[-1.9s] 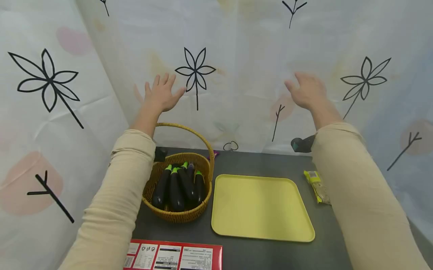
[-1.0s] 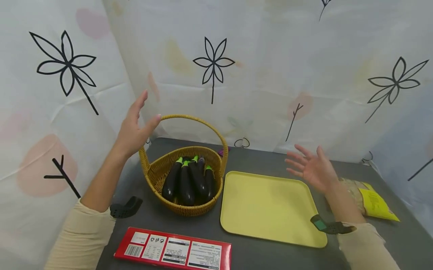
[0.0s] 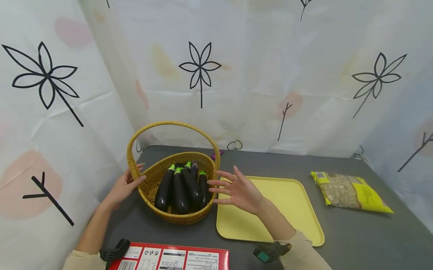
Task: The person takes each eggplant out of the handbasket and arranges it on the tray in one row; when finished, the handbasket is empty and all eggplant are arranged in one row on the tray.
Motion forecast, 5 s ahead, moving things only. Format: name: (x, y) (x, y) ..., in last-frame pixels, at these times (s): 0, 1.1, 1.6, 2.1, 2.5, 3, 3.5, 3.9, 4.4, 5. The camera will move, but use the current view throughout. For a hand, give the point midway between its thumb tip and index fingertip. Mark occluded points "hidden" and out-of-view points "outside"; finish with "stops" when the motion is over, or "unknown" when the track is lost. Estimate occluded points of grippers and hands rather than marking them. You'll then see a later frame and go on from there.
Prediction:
dark eggplant with green stem: (191, 187) (190, 187) (187, 189) (188, 188) (190, 186) (208, 197) (244, 177) (240, 185) (231, 197) (228, 199)
right hand: (222, 171) (189, 173) (183, 184) (185, 180) (189, 178) (207, 191) (245, 174) (243, 179) (228, 193) (227, 195)

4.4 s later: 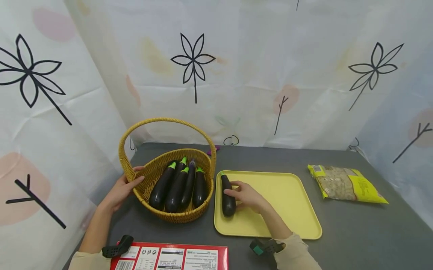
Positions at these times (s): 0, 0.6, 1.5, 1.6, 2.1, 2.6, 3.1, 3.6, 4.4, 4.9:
dark eggplant with green stem: (228, 196) (225, 198) (219, 197) stops
dark eggplant with green stem: (177, 191) (177, 191) (177, 191) (177, 191) (177, 191) (177, 191) (171, 190) (168, 190) (170, 186) (192, 187)
right hand: (225, 189) (224, 191) (233, 183) (234, 180) (218, 176) (191, 175) (180, 177) (168, 183) (175, 177) (194, 180)

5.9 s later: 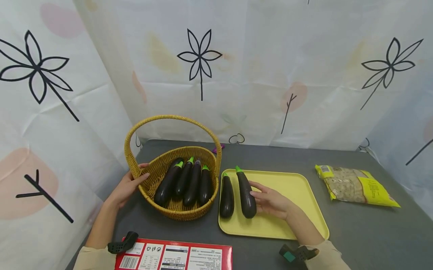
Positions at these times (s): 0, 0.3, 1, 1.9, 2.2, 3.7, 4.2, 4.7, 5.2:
dark eggplant with green stem: (246, 194) (243, 195) (240, 198) (243, 199) (243, 199) (238, 189) stops
right hand: (247, 189) (245, 190) (242, 190) (237, 190) (239, 191) (243, 175) (214, 174) (187, 165) (171, 168)

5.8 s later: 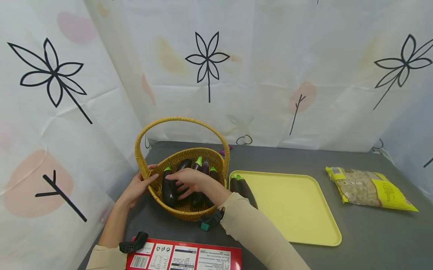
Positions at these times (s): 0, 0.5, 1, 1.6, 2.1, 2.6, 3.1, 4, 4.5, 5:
dark eggplant with green stem: (169, 188) (168, 191) (172, 183) (186, 187) (204, 198) (221, 214) (236, 219) (265, 202) (266, 196) (265, 197)
right hand: (167, 178) (160, 186) (170, 175) (184, 179) (201, 188) (214, 202) (226, 207) (260, 193) stops

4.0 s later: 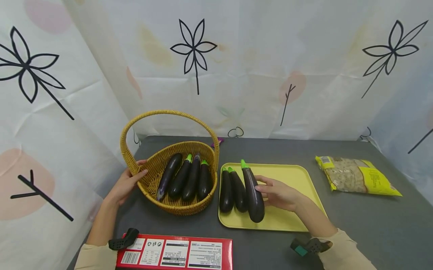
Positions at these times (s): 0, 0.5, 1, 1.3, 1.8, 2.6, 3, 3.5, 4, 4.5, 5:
right hand: (251, 185) (254, 181) (252, 182) (252, 183) (252, 183) (262, 173) (253, 167) (215, 166) (183, 158) (175, 155) (175, 154)

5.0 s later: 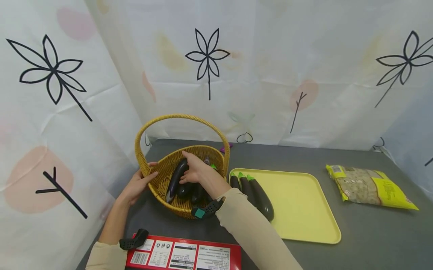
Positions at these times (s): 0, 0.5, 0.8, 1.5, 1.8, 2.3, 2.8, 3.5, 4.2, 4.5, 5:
dark eggplant with purple stem: (176, 179) (175, 179) (175, 179) (175, 179) (175, 179) (175, 179) (175, 177) (174, 179) (174, 176) (175, 173) (177, 168)
right hand: (185, 158) (183, 155) (182, 155) (182, 156) (183, 156) (183, 154) (185, 155) (177, 158) (173, 164) (175, 156) (176, 150)

